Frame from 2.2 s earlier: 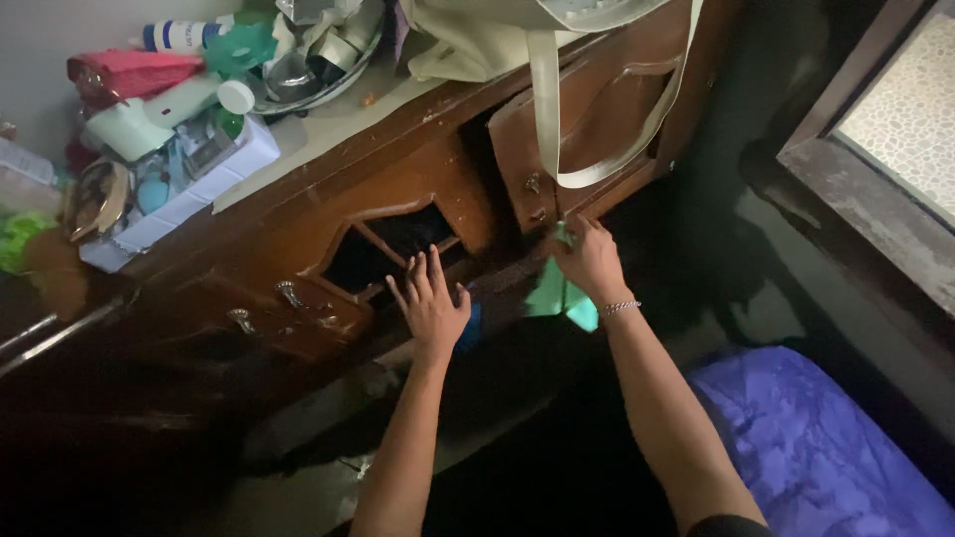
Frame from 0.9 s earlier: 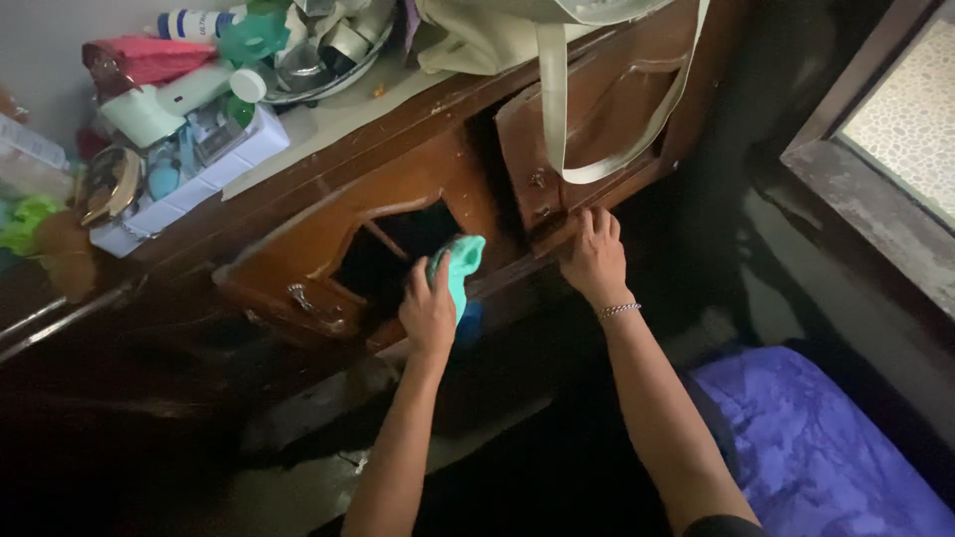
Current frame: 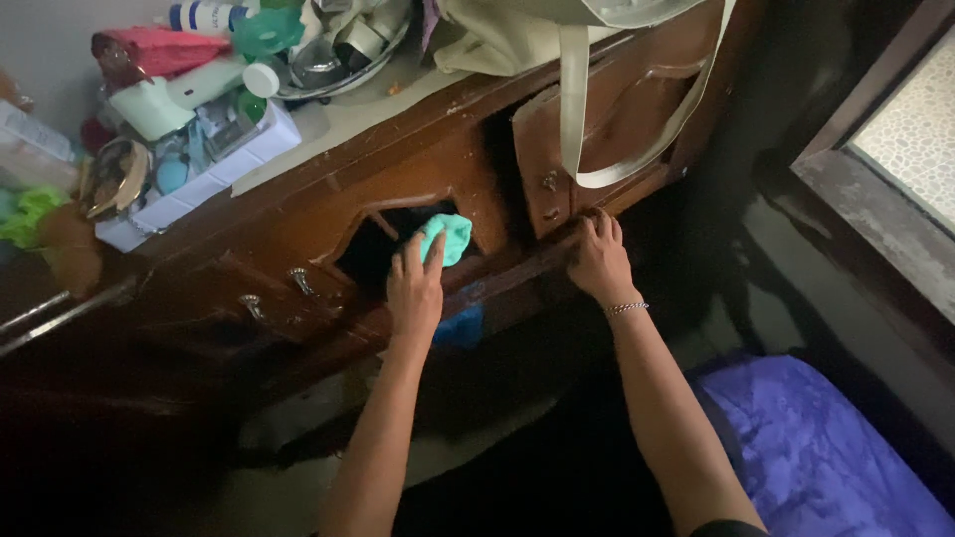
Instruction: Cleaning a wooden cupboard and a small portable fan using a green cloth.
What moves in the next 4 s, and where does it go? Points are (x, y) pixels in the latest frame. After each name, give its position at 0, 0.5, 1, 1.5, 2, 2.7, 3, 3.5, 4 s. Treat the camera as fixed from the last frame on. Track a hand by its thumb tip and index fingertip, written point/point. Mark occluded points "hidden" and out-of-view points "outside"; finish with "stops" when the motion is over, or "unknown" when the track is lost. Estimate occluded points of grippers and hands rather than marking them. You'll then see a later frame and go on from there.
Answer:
green cloth: (446, 237) (456, 239) (442, 218) (466, 245) (446, 232) (427, 173) (460, 172) (498, 216) (480, 204)
left hand: (425, 264)/(440, 230) (441, 262)/(449, 231) (426, 239)/(432, 210) (465, 256)/(456, 231) (445, 247)/(438, 225) (421, 204)/(419, 176) (452, 200)/(451, 171) (483, 235)/(493, 209) (456, 224)/(467, 195)

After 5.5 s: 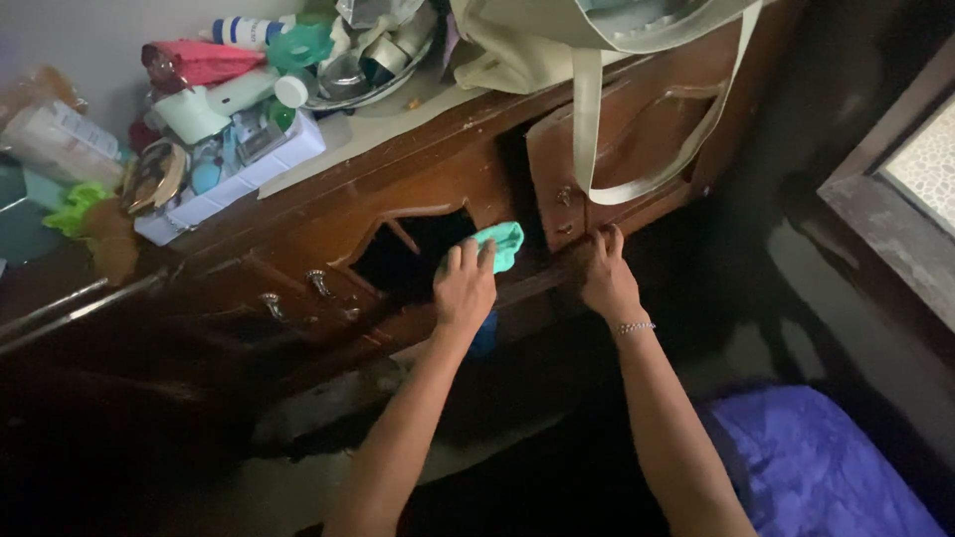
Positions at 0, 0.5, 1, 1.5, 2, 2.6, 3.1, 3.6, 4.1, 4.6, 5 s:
green cloth: (500, 245) (479, 250) (498, 259) (498, 263) (364, 236) (381, 233) (391, 227) (398, 226) (466, 236) (551, 333) (535, 337)
small pale mint portable fan: (209, 106) (209, 106) (209, 106) (209, 106) (209, 106) (222, 141) (191, 147) (107, 158) (322, 194) (546, 307) (532, 300)
wooden cupboard door with window panes: (410, 248) (395, 261) (405, 278) stops
left hand: (483, 266)/(488, 239) (465, 278)/(471, 241) (492, 306)/(492, 256) (266, 188)/(255, 191) (183, 174)/(109, 154) (192, 164)/(110, 129) (155, 173)/(66, 130) (61, 191)/outside (264, 249)/(201, 181) (532, 324)/(538, 275) (528, 306)/(496, 255)
right hand: (588, 273)/(597, 229) (489, 283)/(491, 250) (498, 275)/(500, 244) (514, 259)/(515, 235) (414, 249)/(383, 200) (424, 230)/(390, 182) (436, 227)/(396, 180) (443, 229)/(408, 183) (497, 228)/(491, 194) (574, 302)/(566, 280) (533, 324)/(546, 279)

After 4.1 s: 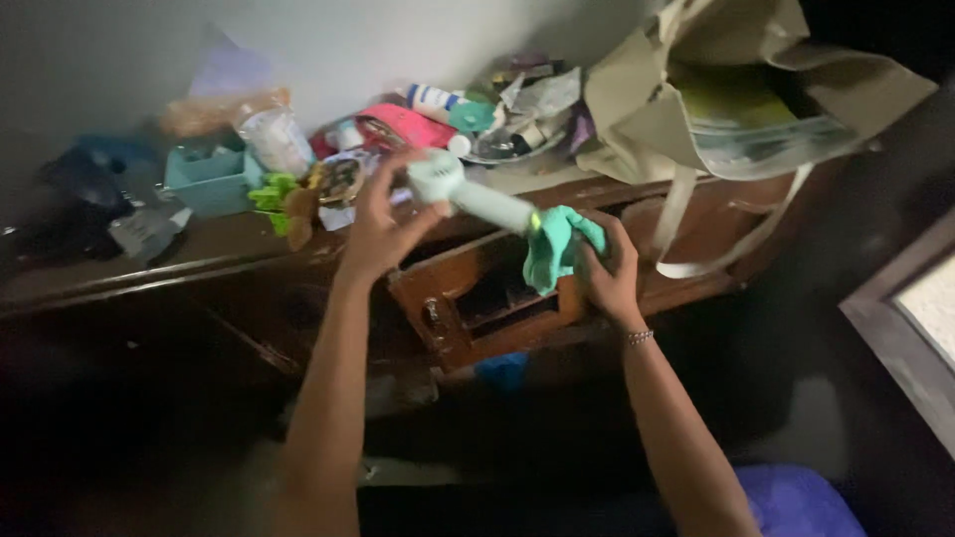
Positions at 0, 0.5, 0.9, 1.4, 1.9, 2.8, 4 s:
green cloth: (557, 245) (597, 346) (583, 348) (581, 343) (585, 327) (606, 329) (603, 329)
small pale mint portable fan: (467, 192) (600, 323) (584, 321) (549, 324) (544, 335) (563, 330) (548, 337)
left hand: (447, 208)/(427, 158) (589, 325)/(602, 287) (583, 318)/(564, 275) (541, 316)/(546, 311) (541, 324)/(543, 318) (566, 349)/(554, 318) (535, 336)/(547, 340)
right hand: (581, 243)/(583, 218) (621, 324)/(617, 306) (584, 336)/(599, 304) (580, 338)/(582, 322) (575, 342)/(570, 313) (603, 325)/(603, 302) (599, 337)/(597, 305)

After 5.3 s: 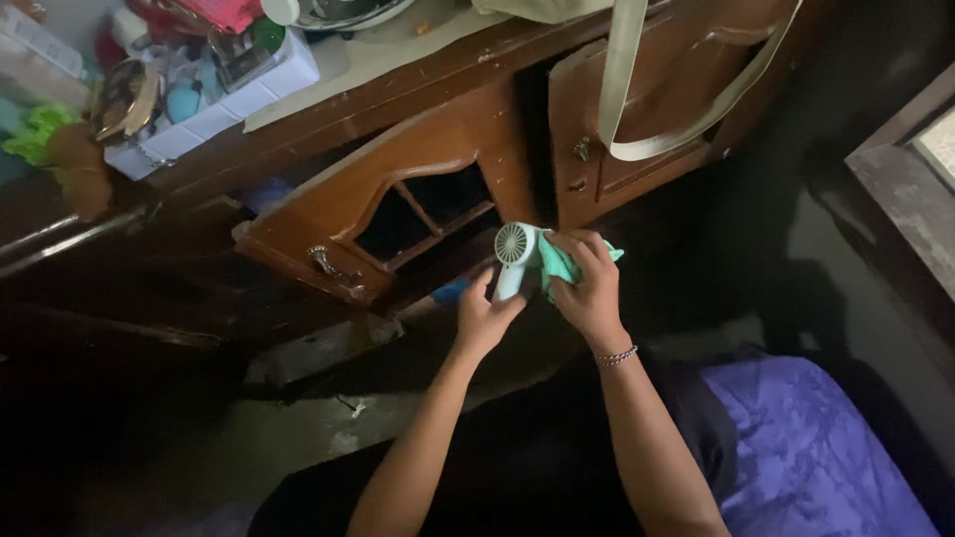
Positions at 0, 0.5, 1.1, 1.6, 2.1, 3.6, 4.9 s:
green cloth: (560, 263) (561, 267) (558, 268) (539, 294) (545, 294) stops
left hand: (522, 295)/(510, 277) (523, 284)/(516, 281) (518, 279)/(517, 274) (484, 266)/(502, 266) (482, 264)/(506, 272) (500, 273)/(514, 267) (522, 289)/(509, 254)
right hand: (559, 277)/(551, 234) (563, 277)/(551, 239) (558, 275)/(553, 238) (540, 302)/(520, 269) (546, 295)/(522, 261) (540, 290)/(532, 261) (550, 298)/(536, 268)

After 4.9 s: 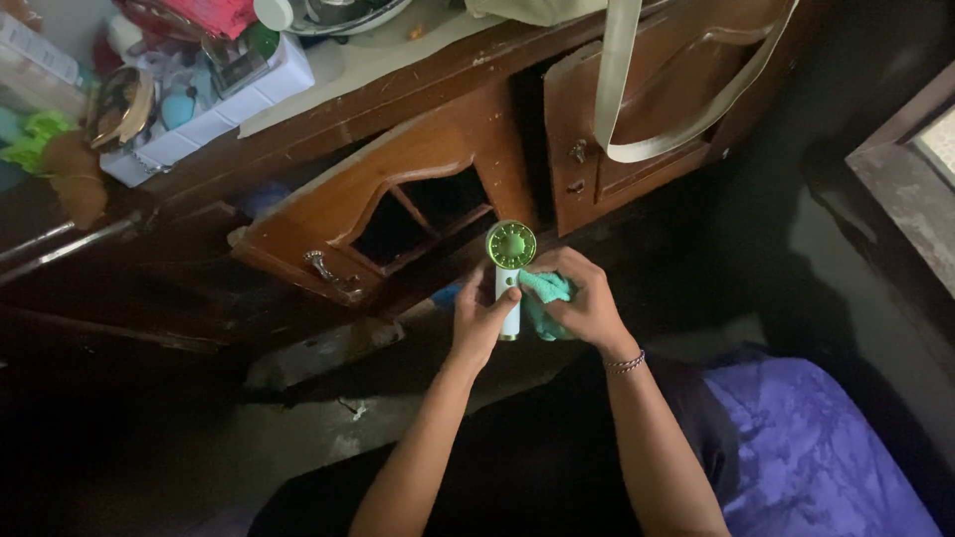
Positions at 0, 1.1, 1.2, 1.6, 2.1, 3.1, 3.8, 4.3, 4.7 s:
green cloth: (545, 300) (550, 295) (555, 297) (564, 290) (539, 303) (555, 295) (559, 296) stops
right hand: (547, 299)/(532, 269) (549, 297)/(540, 263) (549, 296)/(540, 265) (560, 272)/(563, 244) (532, 293)/(530, 268) (545, 282)/(549, 260) stops

